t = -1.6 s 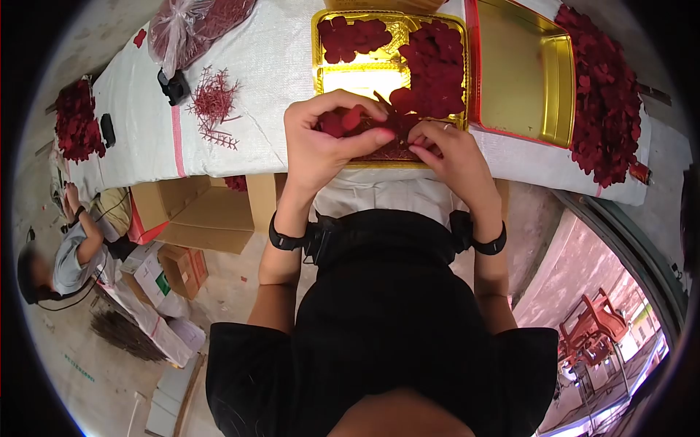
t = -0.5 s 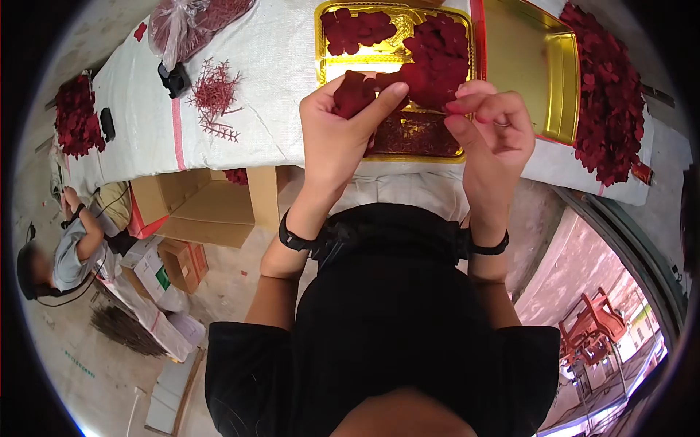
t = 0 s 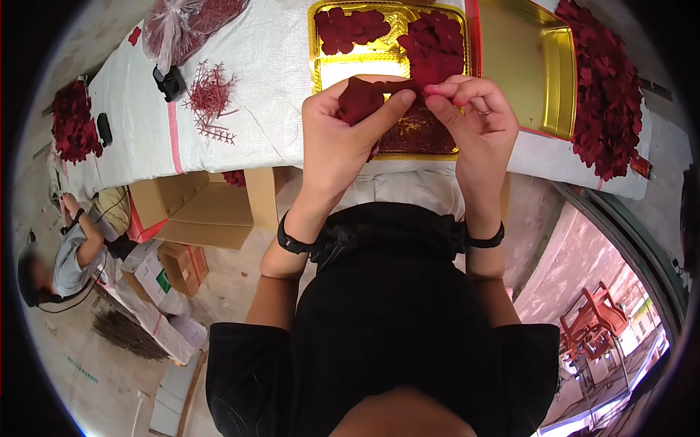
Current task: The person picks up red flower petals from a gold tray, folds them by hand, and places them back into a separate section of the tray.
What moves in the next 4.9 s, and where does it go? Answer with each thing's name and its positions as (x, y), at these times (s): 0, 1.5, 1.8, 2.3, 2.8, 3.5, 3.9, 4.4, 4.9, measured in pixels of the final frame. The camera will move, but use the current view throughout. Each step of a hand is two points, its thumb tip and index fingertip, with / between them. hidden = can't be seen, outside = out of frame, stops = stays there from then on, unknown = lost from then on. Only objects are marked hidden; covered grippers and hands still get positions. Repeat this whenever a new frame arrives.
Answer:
bunch of red fabric petals: (358, 104) (388, 193) (388, 217) (394, 223) (374, 150) (337, 64) (349, 94) (347, 100) (338, 93)
red four-lobed fabric petal: (407, 86) (447, 163) (455, 187) (446, 198) (424, 144) hidden hidden hidden hidden
red four-lobed fabric petal: hidden hidden hidden hidden hidden hidden (416, 86) (390, 88) (380, 82)
left hand: (407, 99)/(400, 95) (403, 151)/(435, 137) (420, 180)/(445, 164) (412, 197)/(435, 179) (389, 147)/(415, 136) (373, 59)/(361, 60) (383, 91)/(382, 100) (384, 96)/(379, 101) (375, 83)/(372, 89)
right hand: (432, 103)/(452, 97) (466, 131)/(496, 173) (469, 144)/(503, 188) (453, 164)/(490, 201) (428, 139)/(442, 141) (408, 102)/(415, 80) (432, 75)/(432, 69) (404, 119)/(405, 107) (377, 146)/(379, 138)

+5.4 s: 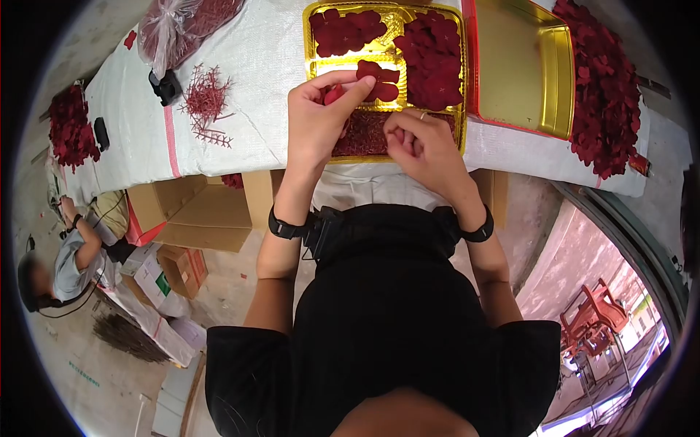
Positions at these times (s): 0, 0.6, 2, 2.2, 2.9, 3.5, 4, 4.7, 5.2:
bunch of red fabric petals: (334, 95) (339, 97) (352, 106) (352, 105) (360, 113) (364, 116) (367, 122) (368, 139) (366, 198)
red four-lobed fabric petal: (378, 82) (381, 81) (401, 86) (405, 86) (419, 93) (424, 94) (432, 104) (435, 125) (448, 202)
left hand: (371, 83)/(366, 83) (375, 82)/(370, 81) (392, 94)/(390, 92) (394, 90)/(390, 88) (407, 104)/(400, 91) (411, 107)/(410, 92) (408, 115)/(415, 103) (409, 125)/(423, 112) (428, 182)/(443, 173)
right hand: (388, 141)/(391, 137) (417, 112)/(405, 96) (416, 94)/(425, 85) (426, 99)/(435, 87) (422, 99)/(432, 92) (419, 101)/(430, 92) (421, 111)/(453, 87) (446, 116)/(478, 134) (460, 192)/(473, 202)

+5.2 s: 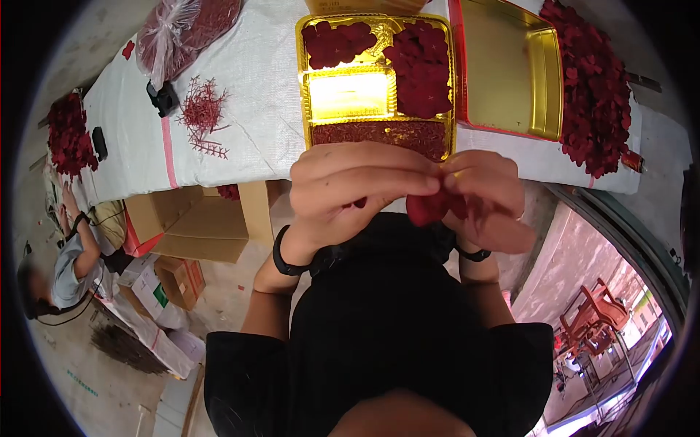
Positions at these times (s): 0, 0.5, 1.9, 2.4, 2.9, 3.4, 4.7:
bunch of red fabric petals: (357, 203) (337, 206) (347, 36) (349, 58) (353, 96) (336, 115) (317, 111)
red four-lobed fabric petal: (435, 204) (420, 229) (361, 36) hidden hidden hidden hidden
red four-lobed fabric petal: hidden hidden hidden hidden (362, 112) (398, 111) (363, 89)
left hand: (415, 186)/(429, 177) (402, 203)/(412, 201) (360, 44)/(350, 35) (363, 56)/(362, 51) (321, 54)/(368, 75) (340, 70)/(335, 112) (358, 95)/(354, 91)
right hand: (448, 195)/(460, 204) (437, 236)/(439, 218) (418, 118)/(424, 108) (413, 117)/(416, 109) (369, 129)/(383, 108) (410, 130)/(413, 115) (387, 143)/(384, 139)

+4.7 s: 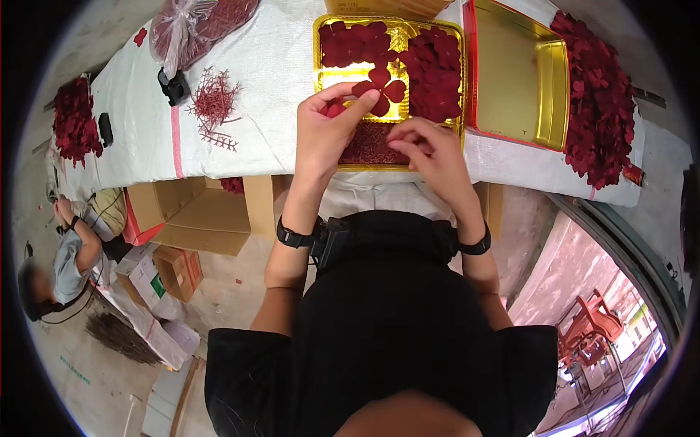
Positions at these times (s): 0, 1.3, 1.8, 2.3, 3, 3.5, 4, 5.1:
bunch of red fabric petals: (334, 109) (365, 135) (366, 130) (370, 129) (330, 53) (330, 43) (381, 112) (322, 91)
red four-lobed fabric petal: (380, 91) (413, 120) (422, 112) (426, 112) (364, 51) hidden hidden hidden
red four-lobed fabric petal: hidden hidden hidden hidden hidden hidden (388, 108) (365, 81)
left hand: (375, 97)/(371, 92) (410, 130)/(405, 120) (411, 128)/(409, 118) (415, 126)/(412, 118) (357, 51)/(348, 45) (362, 27)/(363, 35) (366, 59)/(408, 99) (363, 80)/(361, 81)
right hand: (399, 145)/(397, 140) (425, 124)/(424, 115) (425, 118)/(439, 99) (427, 115)/(456, 111) (451, 103)/(461, 93) (431, 114)/(438, 105) (402, 121)/(409, 106) (373, 157)/(370, 148)

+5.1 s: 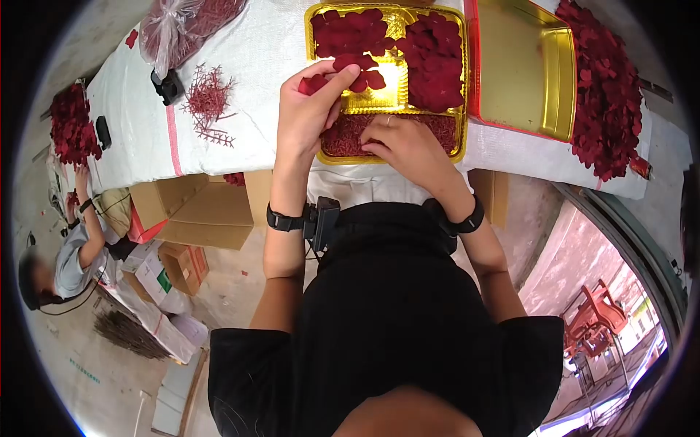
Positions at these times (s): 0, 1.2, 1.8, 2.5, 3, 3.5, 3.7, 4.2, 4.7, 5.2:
bunch of red fabric petals: (313, 84) (350, 105) (351, 107) (350, 106) (357, 101) (356, 104) (357, 109) (356, 110) (332, 88) (313, 20)
red four-lobed fabric petal: (359, 72) (404, 90) (402, 88) (404, 90) (411, 83) (420, 95) (412, 97) (403, 98) (397, 87) (334, 20)
left hand: (356, 71)/(354, 72) (399, 99)/(391, 88) (398, 101)/(392, 89) (395, 102)/(391, 90) (399, 91)/(400, 85) (397, 97)/(403, 88) (391, 101)/(395, 90) (383, 99)/(389, 89) (371, 91)/(379, 80) (321, 28)/(312, 17)
right hand: (371, 149)/(368, 140) (411, 101)/(419, 91) (408, 101)/(418, 90) (407, 102)/(417, 91) (411, 96)/(416, 90) (421, 96)/(446, 80) (416, 94)/(442, 85) (410, 92)/(445, 96) (398, 96)/(423, 68) (399, 107)/(406, 92)

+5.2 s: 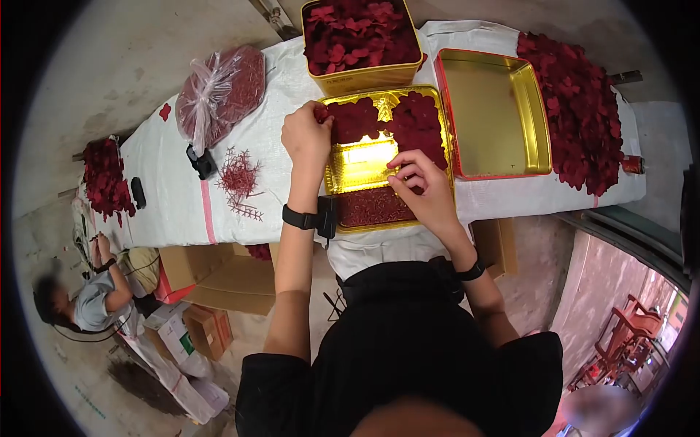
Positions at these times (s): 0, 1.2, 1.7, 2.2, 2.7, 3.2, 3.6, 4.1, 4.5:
bunch of red fabric petals: (320, 114) (361, 182) (353, 183) (344, 184) (335, 185) (350, 191) (354, 191) stops
red four-lobed fabric petal: hidden (389, 175) (348, 161) (351, 159) (371, 160) (390, 169) (395, 170) (399, 183) (396, 184)
left hand: (327, 120)/(319, 111) (395, 185)/(393, 175) (347, 162)/(346, 161) (347, 162)/(346, 164) (361, 167)/(357, 162) (383, 181)/(378, 172) (384, 180)/(387, 169) (384, 186)/(391, 177) (377, 186)/(387, 180)
right hand: (392, 180)/(395, 168) (404, 174)/(406, 168) (383, 211)/(382, 199) (385, 209)/(386, 206) (399, 188)/(393, 182) (396, 180)/(400, 168) (398, 178)/(402, 165) (407, 180)/(422, 165) (411, 178)/(429, 181)

